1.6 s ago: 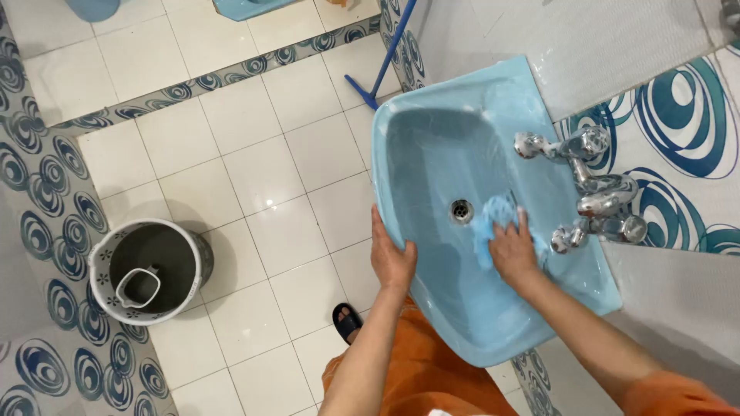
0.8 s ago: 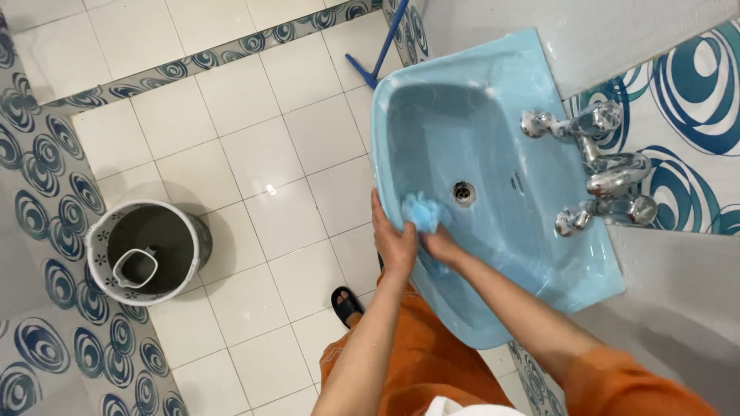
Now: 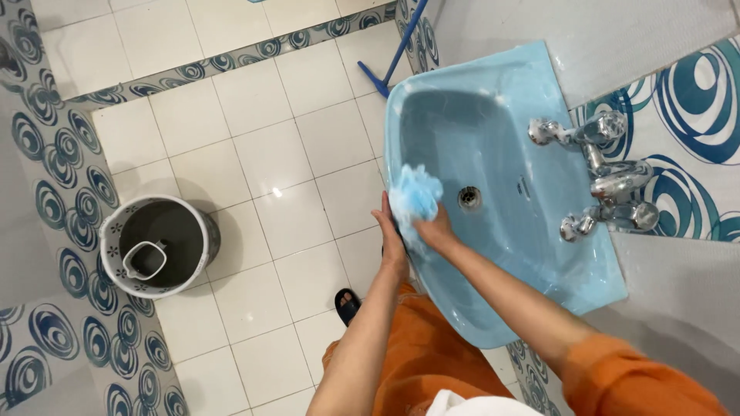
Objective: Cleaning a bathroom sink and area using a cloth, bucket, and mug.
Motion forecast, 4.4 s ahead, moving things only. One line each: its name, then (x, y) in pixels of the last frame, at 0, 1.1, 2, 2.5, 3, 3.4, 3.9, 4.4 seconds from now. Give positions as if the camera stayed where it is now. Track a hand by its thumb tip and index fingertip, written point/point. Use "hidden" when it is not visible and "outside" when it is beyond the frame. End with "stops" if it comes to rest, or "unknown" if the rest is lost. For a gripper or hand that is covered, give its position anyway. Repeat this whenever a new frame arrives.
blue mesh bath sponge: (415, 194) (413, 196) (559, 303) (525, 298) (442, 156) (488, 256) (453, 262) (254, 372)
left hand: (372, 209)/(385, 193) (373, 223)/(394, 215) (453, 235)/(411, 199) (450, 229)/(411, 201) (438, 266)/(390, 220) (442, 267)/(393, 223) (411, 310)/(412, 290) (252, 414)/(234, 402)
right hand: (412, 217)/(422, 196) (403, 233)/(408, 189) (560, 328)/(554, 314) (506, 315)/(518, 309) (433, 175)/(444, 157) (480, 280)/(490, 261) (448, 270)/(443, 250) outside

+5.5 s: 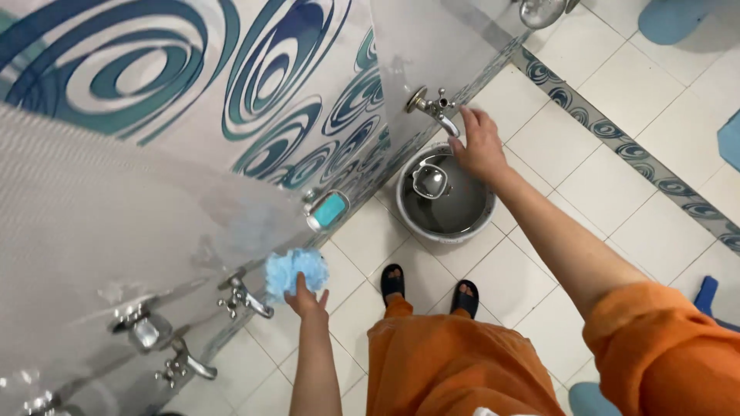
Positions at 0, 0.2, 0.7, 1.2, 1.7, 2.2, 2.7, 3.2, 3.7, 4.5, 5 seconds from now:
blue mesh bath sponge: (295, 273) (332, 240) (449, 219) stops
grey plastic mug with white rim: (430, 180) (430, 180) (430, 180) (414, 172) (417, 179) (449, 208) (559, 324) (625, 358) (670, 332) (548, 339) (595, 397)
left hand: (300, 273)/(284, 289) (339, 260)/(332, 262) (400, 236)/(397, 235) (404, 173)/(398, 169) (402, 180)/(396, 183) (432, 202)/(431, 201) (526, 257)/(521, 261) (505, 256)/(502, 266) (483, 241)/(480, 250) (498, 257)/(496, 265) (489, 262)/(487, 269)
right hand: (450, 141)/(462, 108) (435, 108)/(447, 91) (449, 113)/(457, 83) (429, 179)/(437, 185) (431, 185)/(433, 191) (434, 232)/(448, 216) (551, 339)/(557, 341) (597, 360)/(603, 363) (683, 345)/(683, 346) (558, 351)/(556, 355) outside

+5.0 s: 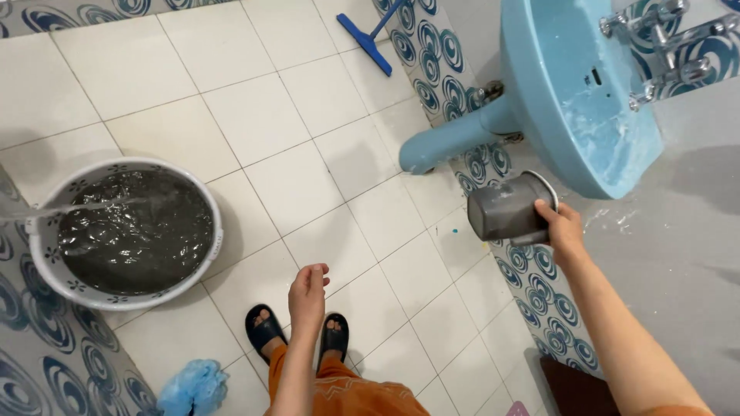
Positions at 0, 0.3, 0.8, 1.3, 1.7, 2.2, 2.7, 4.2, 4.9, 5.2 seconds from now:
grey plastic mug with white rim: (511, 209) (321, 236) (157, 294) (128, 272) (333, 304) outside outside outside outside outside
left hand: (317, 267)/(327, 269) (256, 308)/(268, 306) (132, 393)/(154, 379) (123, 394)/(151, 378) (224, 293)/(245, 278) (619, 196)/(618, 210) (710, 47)/(718, 15) outside/(732, 19) (727, 106)/(705, 110) (730, 98)/(731, 101)
right hand: (540, 202)/(537, 207) (334, 233)/(339, 230) (155, 275)/(163, 275) (160, 303)/(151, 301) (365, 355)/(357, 351) outside outside outside outside outside

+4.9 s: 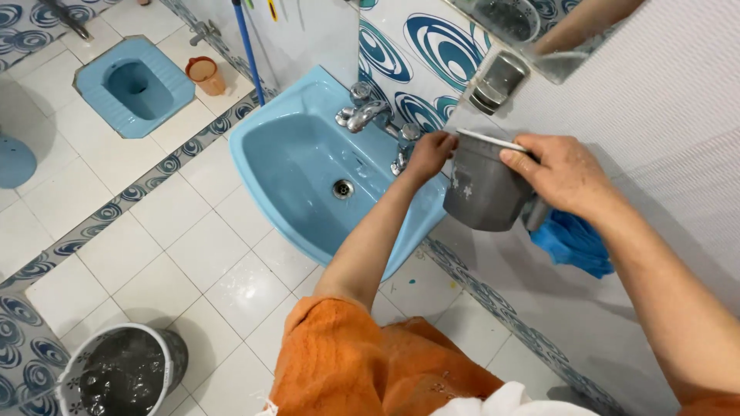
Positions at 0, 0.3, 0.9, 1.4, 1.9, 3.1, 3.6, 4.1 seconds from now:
grey plastic mug with white rim: (488, 181) (485, 173) (432, 229) (360, 293) (231, 178) (195, 245) (107, 378) (155, 413)
left hand: (453, 139)/(451, 142) (453, 132)/(463, 129) (393, 232)/(382, 208) (334, 252)/(334, 255) (230, 192)/(224, 165) (271, 303)/(279, 302) outside outside
right hand: (501, 156)/(514, 167) (488, 176)/(501, 172) (424, 240)/(436, 228) (337, 282)/(352, 269) (250, 137)/(254, 152) (220, 218)/(217, 224) (106, 370)/(117, 363) (176, 412)/(179, 407)

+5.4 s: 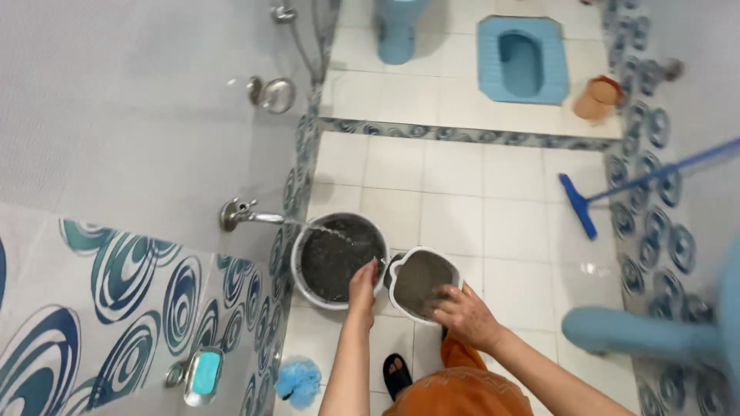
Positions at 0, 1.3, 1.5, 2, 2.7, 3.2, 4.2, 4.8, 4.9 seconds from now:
grey plastic mug with white rim: (424, 285) outside outside outside outside outside outside outside outside
left hand: (370, 266)/(378, 263) outside outside outside outside outside outside outside outside
right hand: (443, 315)/(430, 311) outside outside outside outside outside outside outside outside

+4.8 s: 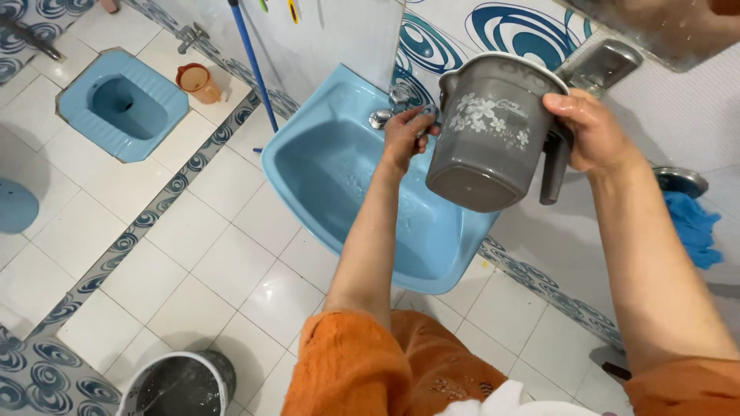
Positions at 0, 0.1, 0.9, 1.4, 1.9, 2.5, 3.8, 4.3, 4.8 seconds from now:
grey plastic mug with white rim: (494, 131) (493, 123) (401, 249) outside outside outside (462, 312) (594, 213) (589, 130)
left hand: (434, 117)/(433, 114) (437, 118)/(434, 117) (329, 292)/(330, 286) outside outside outside (374, 304)/(377, 297) (491, 172)/(493, 175) (509, 99)/(507, 85)
right hand: (556, 97)/(531, 106) (558, 96)/(529, 109) (417, 245)/(406, 234) (282, 413)/(287, 402) outside outside (498, 345)/(485, 345) (608, 238)/(604, 226) (595, 153)/(597, 139)

